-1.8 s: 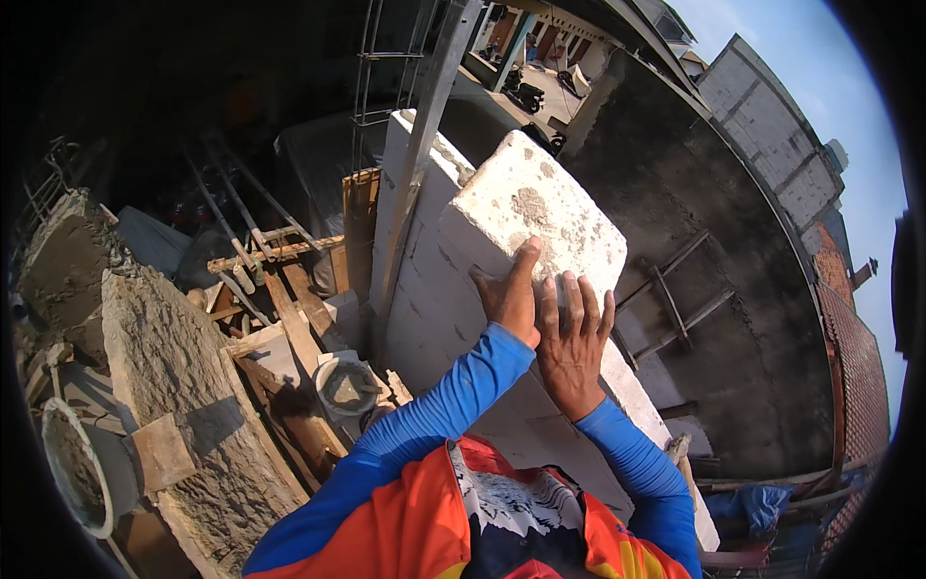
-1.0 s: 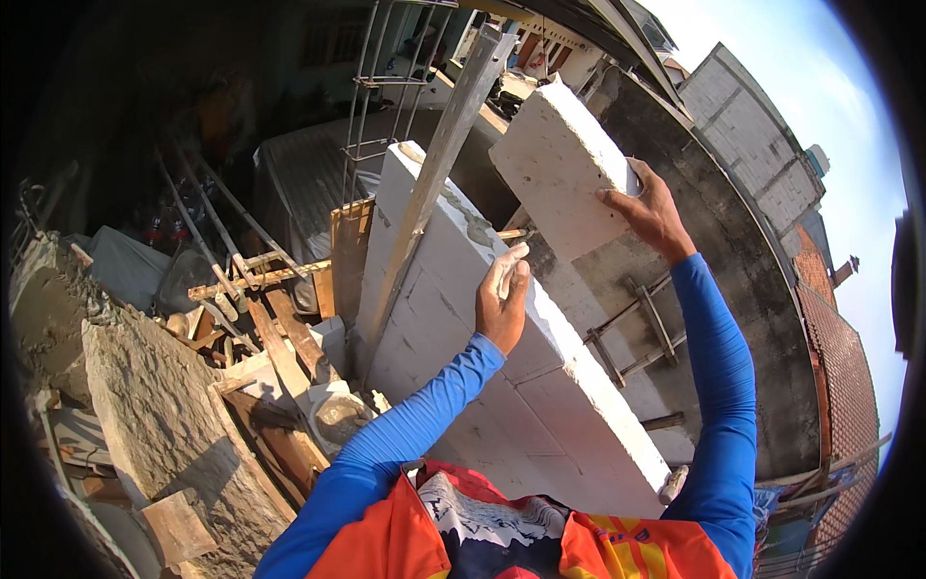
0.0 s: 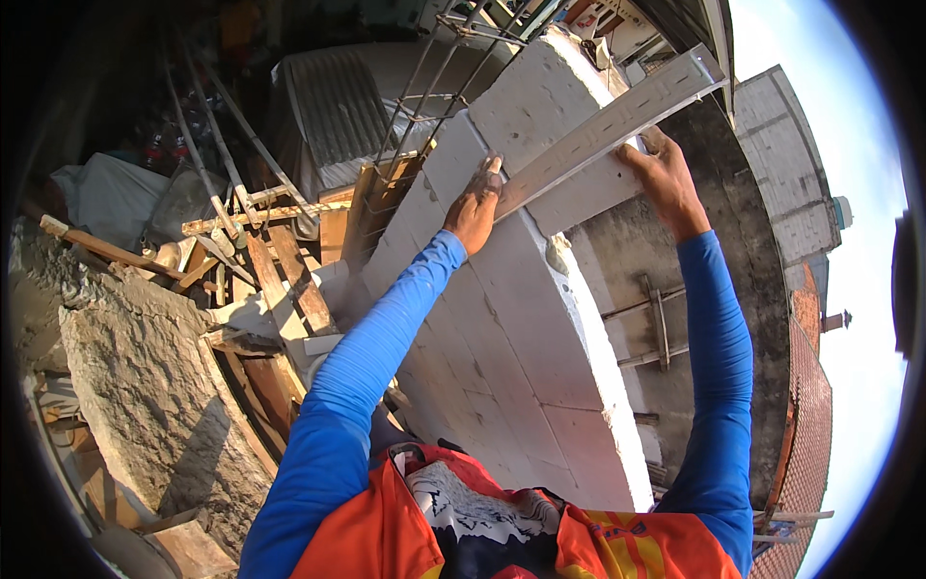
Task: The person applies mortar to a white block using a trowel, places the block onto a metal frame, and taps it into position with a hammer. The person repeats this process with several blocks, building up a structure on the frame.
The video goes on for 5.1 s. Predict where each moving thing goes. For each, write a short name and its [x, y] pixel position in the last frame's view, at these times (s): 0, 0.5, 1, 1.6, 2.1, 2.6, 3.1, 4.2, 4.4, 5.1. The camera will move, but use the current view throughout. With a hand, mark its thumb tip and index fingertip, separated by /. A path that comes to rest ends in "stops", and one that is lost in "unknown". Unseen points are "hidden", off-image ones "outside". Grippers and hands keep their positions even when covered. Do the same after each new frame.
small white concrete block: [553, 127] [549, 124] [549, 121] [541, 125] [551, 136] [546, 144] [523, 132] [567, 166] [569, 167] [549, 138]
wooden-handled hammer: [656, 521] [656, 521] [656, 521] [656, 521] [656, 521] [642, 523] [679, 468] [691, 125] [683, 129] [700, 149]
left hand: [493, 181]/[494, 156] [496, 179]/[489, 156] [495, 181]/[487, 155] [491, 180]/[481, 155] [517, 27]/[516, 7] [556, 57]/[543, 38] [527, 51]/[526, 23] [550, 67]/[547, 61] [541, 67]/[542, 57] [546, 41]/[551, 31]
right hand: [617, 146]/[621, 130] [611, 134]/[615, 133] [609, 132]/[611, 130] [604, 126]/[609, 122] [737, 398]/[752, 374] [641, 545]/[653, 524] [679, 493]/[691, 478] [682, 151]/[692, 113] [685, 156]/[693, 120] [708, 199]/[705, 182]

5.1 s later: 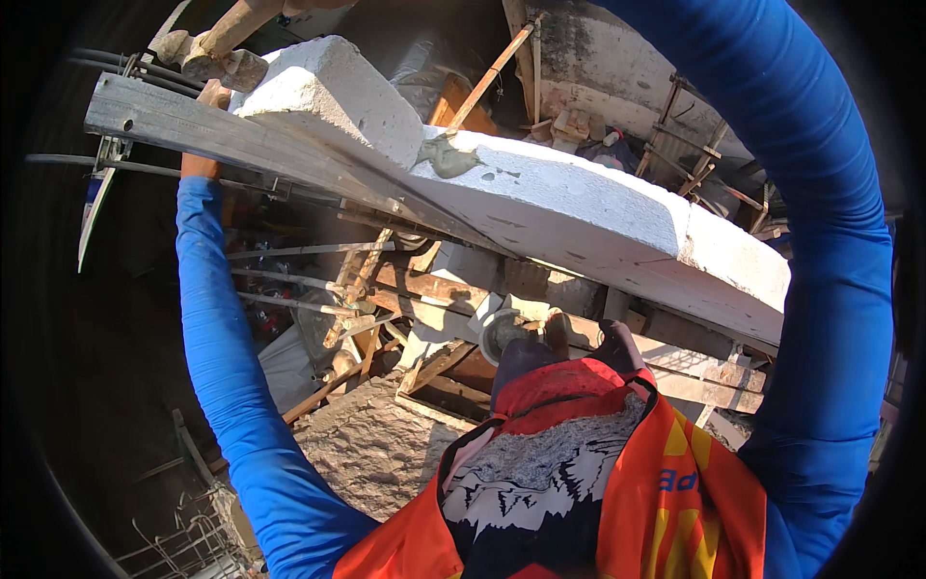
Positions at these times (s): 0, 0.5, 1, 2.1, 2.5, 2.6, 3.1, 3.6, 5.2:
small white concrete block: [330, 98] [320, 125] [314, 133] [342, 116] [338, 122] [328, 120] [327, 114] [328, 110] [338, 114]
wooden-handled hammer: [224, 43] [297, 17] hidden [595, 93] [558, 84] [558, 68] [423, 291] [323, 211] [242, 56]
left hand: [225, 89]/[229, 65] [203, 97]/[216, 79] [195, 110]/[198, 90] [215, 78]/[228, 79] [215, 83]/[231, 82] [218, 84]/[228, 83] [261, 65]/[254, 60] [261, 64]/[268, 56] [271, 72]/[266, 61]
right hand: outside [662, 156]/[652, 121] [636, 128]/[630, 99] [644, 129]/[647, 104] [611, 122]/[608, 93] [617, 120]/[606, 77] [467, 337]/[453, 287] [344, 244]/[355, 222] [306, 24]/[293, 13]

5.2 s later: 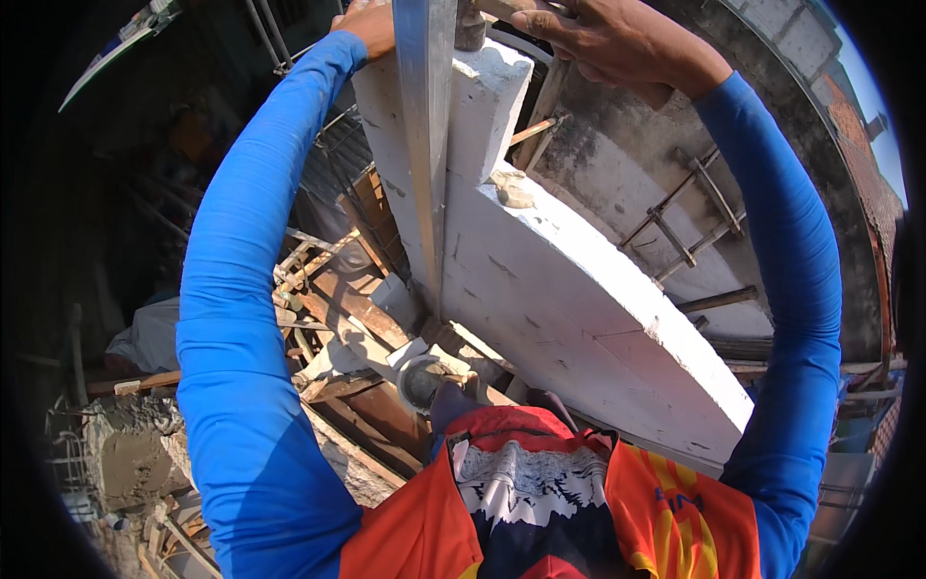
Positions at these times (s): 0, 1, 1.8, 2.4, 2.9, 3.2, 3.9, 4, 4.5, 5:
wooden-handled hammer: [489, 12] [767, 429] [771, 441] stops
white mortar bucket: [424, 382] [424, 382] [424, 382] [439, 384] [459, 402] [458, 385] [454, 408] [452, 421] [483, 410] [528, 395]
mortar trowel: [449, 372] [449, 372] [449, 372] [449, 372] [461, 408] [474, 407] [602, 193] [592, 202] [598, 383] [617, 404]
left hand: [418, 32]/[412, 20] [262, 55]/[257, 46] [393, 418]/[390, 420] [437, 406]/[438, 407] [458, 430]/[429, 424] [452, 421]/[417, 412] [450, 435]/[417, 426] [446, 448]/[413, 443] [506, 448]/[473, 439] [522, 447]/[495, 426]
right hand: [555, 40]/[540, 22] [761, 454]/[776, 435] [787, 450]/[801, 423] [472, 386]/[470, 374] [465, 415]/[472, 411] [489, 418]/[494, 418] [637, 249]/[634, 214] [634, 247]/[626, 217] [647, 412]/[637, 393] [666, 414]/[649, 415]

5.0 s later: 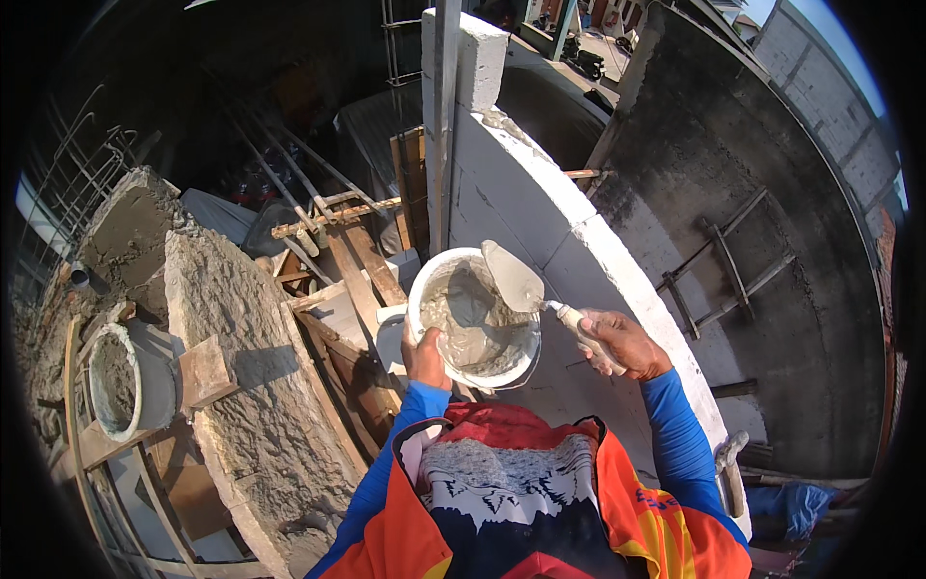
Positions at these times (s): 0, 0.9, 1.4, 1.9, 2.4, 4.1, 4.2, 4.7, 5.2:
white mortar bucket: [472, 318] [465, 305] [475, 320] [455, 317] [439, 271] [463, 287] [465, 291] [482, 306] [458, 304]
mortar trowel: [535, 295] [505, 332] [579, 310] [562, 169] [626, 229] [460, 315] [461, 317] [636, 279] [632, 277]
left hand: [439, 328]/[426, 305] [453, 325]/[448, 281] [439, 334]/[432, 302] [419, 319]/[407, 295] [406, 259]/[404, 232] [437, 283]/[460, 249] [438, 282]/[460, 248] [448, 291]/[451, 264] [425, 282]/[429, 280]
right hand: [583, 318]/[569, 326] [517, 347]/[525, 342] [626, 355]/[608, 353] [585, 215]/[589, 196] [642, 304]/[644, 265] [465, 327]/[461, 348] [469, 329]/[461, 347] [632, 337]/[627, 336] [612, 355]/[633, 319]

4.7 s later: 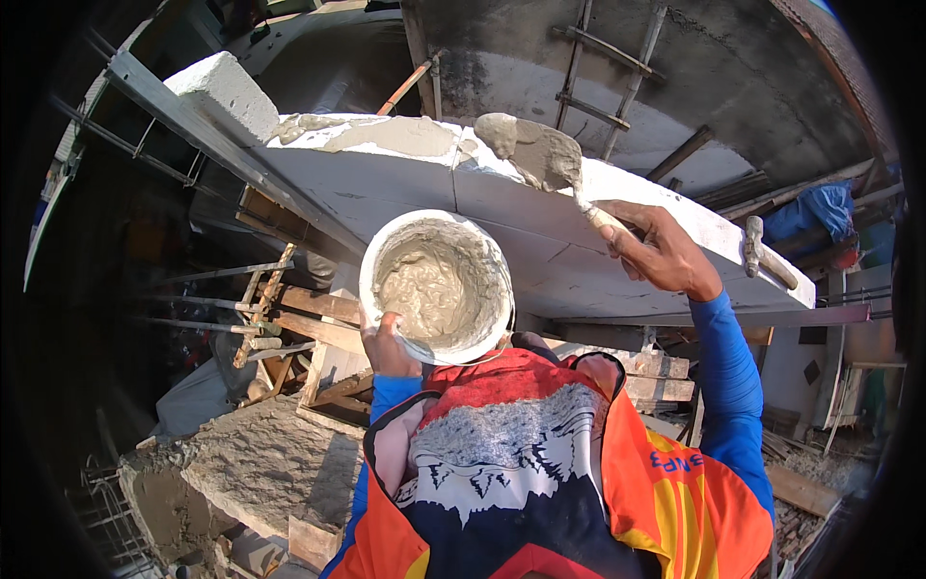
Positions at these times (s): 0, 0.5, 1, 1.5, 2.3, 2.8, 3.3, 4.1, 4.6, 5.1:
white mortar bucket: [434, 287] [413, 294] [381, 275] [380, 264] [412, 274] [419, 274] [396, 280] [419, 282] [442, 280] [437, 286]
mortar trowel: [557, 168] [549, 160] [522, 284] [394, 287] [617, 258] [634, 227] [583, 250] [466, 293] [447, 314] [656, 236]
left hand: [396, 316]/[376, 287] [372, 313]/[373, 304] [351, 290]/[341, 262] [361, 291]/[352, 253] [376, 303]/[379, 288] [378, 281]/[376, 251] [351, 290]/[351, 267] [389, 300]/[380, 260] [404, 302]/[396, 275] [401, 317]/[400, 294]
right hand: [598, 231]/[589, 225] [587, 247]/[581, 200] [528, 344]/[537, 315] [412, 306]/[418, 320] [618, 317]/[628, 290] [637, 292]/[648, 262] [521, 289]/[550, 275] [484, 353]/[488, 325] [487, 330]/[472, 342] [646, 317]/[666, 284]

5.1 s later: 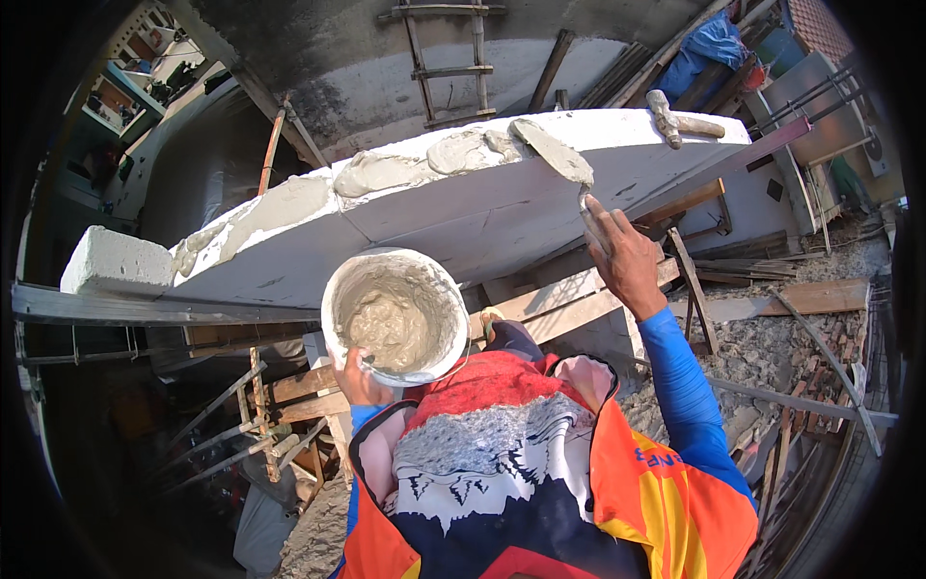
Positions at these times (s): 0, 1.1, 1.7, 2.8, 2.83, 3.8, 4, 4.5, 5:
white mortar bucket: [394, 317] [365, 331] [351, 344] [327, 427] [327, 428] [351, 380] [393, 349] [489, 306] [611, 275]
mortar trowel: [564, 164] [544, 270] [405, 354] [163, 267] [165, 268] [355, 379] [416, 368] [518, 326] [518, 326]
left hand: [379, 363]/[366, 344] [338, 357]/[318, 338] [366, 378]/[332, 344] [324, 470]/[324, 458] [326, 470]/[325, 459] [329, 416]/[331, 401] [355, 367]/[359, 354] [465, 294]/[468, 284] [591, 270]/[589, 268]
right hand: [595, 242]/[597, 202] [542, 336]/[549, 302] [408, 365]/[400, 352] [166, 351]/[163, 310] [170, 350]/[166, 310] [385, 396]/[378, 378] [424, 381]/[428, 366] [560, 353]/[566, 352] [546, 375]/[546, 378]

